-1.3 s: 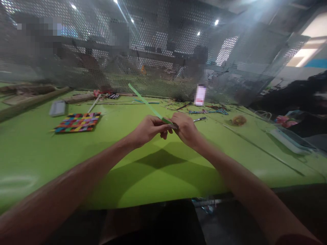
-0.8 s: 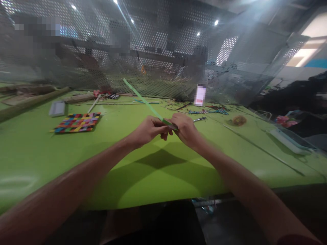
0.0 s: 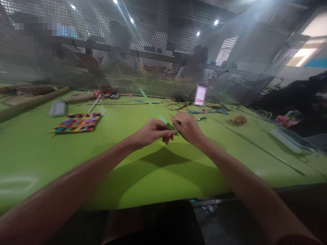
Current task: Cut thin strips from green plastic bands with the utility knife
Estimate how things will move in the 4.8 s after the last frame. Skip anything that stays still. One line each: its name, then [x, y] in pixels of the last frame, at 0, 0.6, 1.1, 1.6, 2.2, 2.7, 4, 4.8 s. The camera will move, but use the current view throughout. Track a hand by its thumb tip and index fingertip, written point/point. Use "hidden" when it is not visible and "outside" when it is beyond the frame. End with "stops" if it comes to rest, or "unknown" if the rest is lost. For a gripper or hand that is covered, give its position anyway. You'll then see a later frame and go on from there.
green plastic band: [156, 112] [156, 112] [153, 110] [151, 106] [155, 112] [154, 111] [151, 110] [149, 108]
orange utility knife: [175, 122] [183, 122] [185, 119] [176, 127] [174, 130] stops
left hand: [176, 135]/[174, 139] [170, 131]/[167, 134] [168, 128]/[165, 132] [170, 127]/[167, 131] [172, 130]/[168, 136] stops
right hand: [170, 119]/[179, 128] [172, 126]/[169, 124] [174, 122]/[173, 123] [171, 128]/[171, 131] [170, 129]/[170, 134] [167, 129]/[169, 134] [165, 129]/[166, 136] [167, 129]/[165, 137]

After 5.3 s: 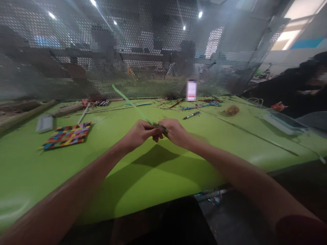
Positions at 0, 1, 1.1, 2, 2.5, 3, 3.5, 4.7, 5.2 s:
green plastic band: [136, 109] [151, 119] [151, 119] [152, 119] [153, 120] [164, 121] [176, 145] hidden hidden
orange utility knife: [163, 129] [169, 121] [169, 121] [168, 124] [167, 126] [171, 118] [194, 101] [174, 125] [174, 126]
left hand: [165, 130]/[162, 137] [164, 131]/[159, 135] [165, 132]/[159, 136] [164, 133]/[160, 138] [163, 135]/[160, 138] [165, 147]/[158, 151] [159, 178]/[153, 181] [165, 130]/[165, 128] [162, 134]/[164, 133]
right hand: [160, 129]/[160, 137] [160, 126]/[163, 127] [161, 127]/[163, 129] [162, 129]/[165, 131] [164, 132]/[167, 132] [169, 122]/[171, 123] [192, 104]/[193, 105] [169, 133]/[173, 132] [170, 134]/[173, 133]

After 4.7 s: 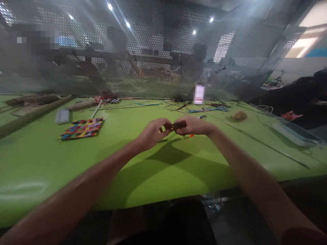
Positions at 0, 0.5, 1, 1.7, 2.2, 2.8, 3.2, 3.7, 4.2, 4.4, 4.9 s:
green plastic band: hidden hidden [181, 127] [179, 128] [179, 128] [177, 129] [177, 134] [179, 132] [180, 131] [181, 131] [183, 133]
orange utility knife: [181, 127] [181, 128] [187, 138] [192, 146] [189, 142] [188, 144] [186, 141] [187, 144] [186, 144] [186, 145] [189, 142]
left hand: [172, 131]/[172, 130] [169, 135]/[171, 134] [167, 152]/[171, 154] [166, 154]/[167, 157] [167, 153]/[171, 158] [168, 154]/[172, 159] [168, 154]/[173, 158] [166, 153]/[174, 157] [168, 152]/[176, 155] [166, 152]/[173, 155] [167, 150]/[168, 151]
right hand: [176, 134]/[180, 134] [177, 135]/[180, 135] [185, 146]/[185, 143] [180, 153]/[180, 154] [182, 147]/[180, 153] [181, 148]/[179, 153] [183, 144]/[181, 148] [180, 147]/[179, 152] stops

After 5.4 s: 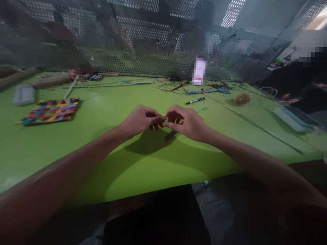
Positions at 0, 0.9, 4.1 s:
green plastic band: [197, 112] [179, 117] [169, 115]
left hand: [170, 119]/[163, 125] [162, 114]/[161, 118] [155, 119]/[156, 120]
right hand: [164, 125]/[168, 120] [248, 88]/[249, 88] [191, 122]/[182, 121]

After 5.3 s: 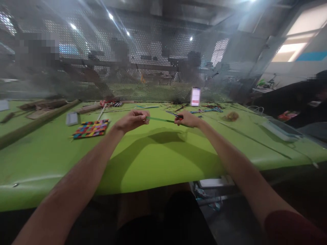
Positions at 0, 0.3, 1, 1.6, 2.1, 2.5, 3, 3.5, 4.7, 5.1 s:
green plastic band: [162, 120] [165, 119] [167, 119] [155, 116] [138, 112] [136, 114] [143, 113] [140, 114] [137, 114] [137, 113]
orange utility knife: [179, 117] [179, 117] [181, 120] [181, 118] [178, 118] [179, 112] [179, 114] [174, 122] stops
left hand: [147, 117]/[146, 119] [143, 106]/[141, 109] [165, 119]/[167, 128] [164, 115]/[164, 123] [168, 121]/[168, 123] [166, 117]/[163, 119] [168, 119]/[164, 118] [172, 123]/[170, 126] stops
right hand: [175, 123]/[177, 125] [174, 124]/[176, 125] [169, 121]/[173, 120] [170, 120]/[172, 117] [170, 123]/[169, 118] [171, 115]/[167, 115] [171, 118]/[174, 119] [170, 119]/[174, 123] [168, 120]/[174, 123] [168, 120]/[173, 124]

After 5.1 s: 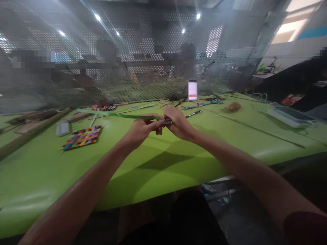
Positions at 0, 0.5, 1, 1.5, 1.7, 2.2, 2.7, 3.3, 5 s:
green plastic band: [124, 116] [131, 117] [127, 117] [129, 117] [129, 117] [130, 118] [133, 117] [119, 110] [169, 138]
orange utility knife: [168, 122] [167, 122] [167, 121] [166, 121] [167, 121] [166, 123] [166, 123] [170, 120] [222, 82]
left hand: [167, 121]/[165, 125] [166, 122]/[163, 128] [166, 123]/[162, 130] [172, 121]/[163, 131] [171, 121]/[163, 130] [170, 122]/[164, 129] [171, 123]/[163, 130] [165, 126]/[158, 132] [159, 177]/[152, 174]
right hand: [162, 119]/[169, 122] [163, 119]/[168, 123] [164, 119]/[167, 124] [164, 119]/[168, 124] [163, 119]/[167, 125] [162, 119]/[167, 126] [163, 120]/[167, 125] [162, 124]/[163, 125] [217, 86]/[221, 84]

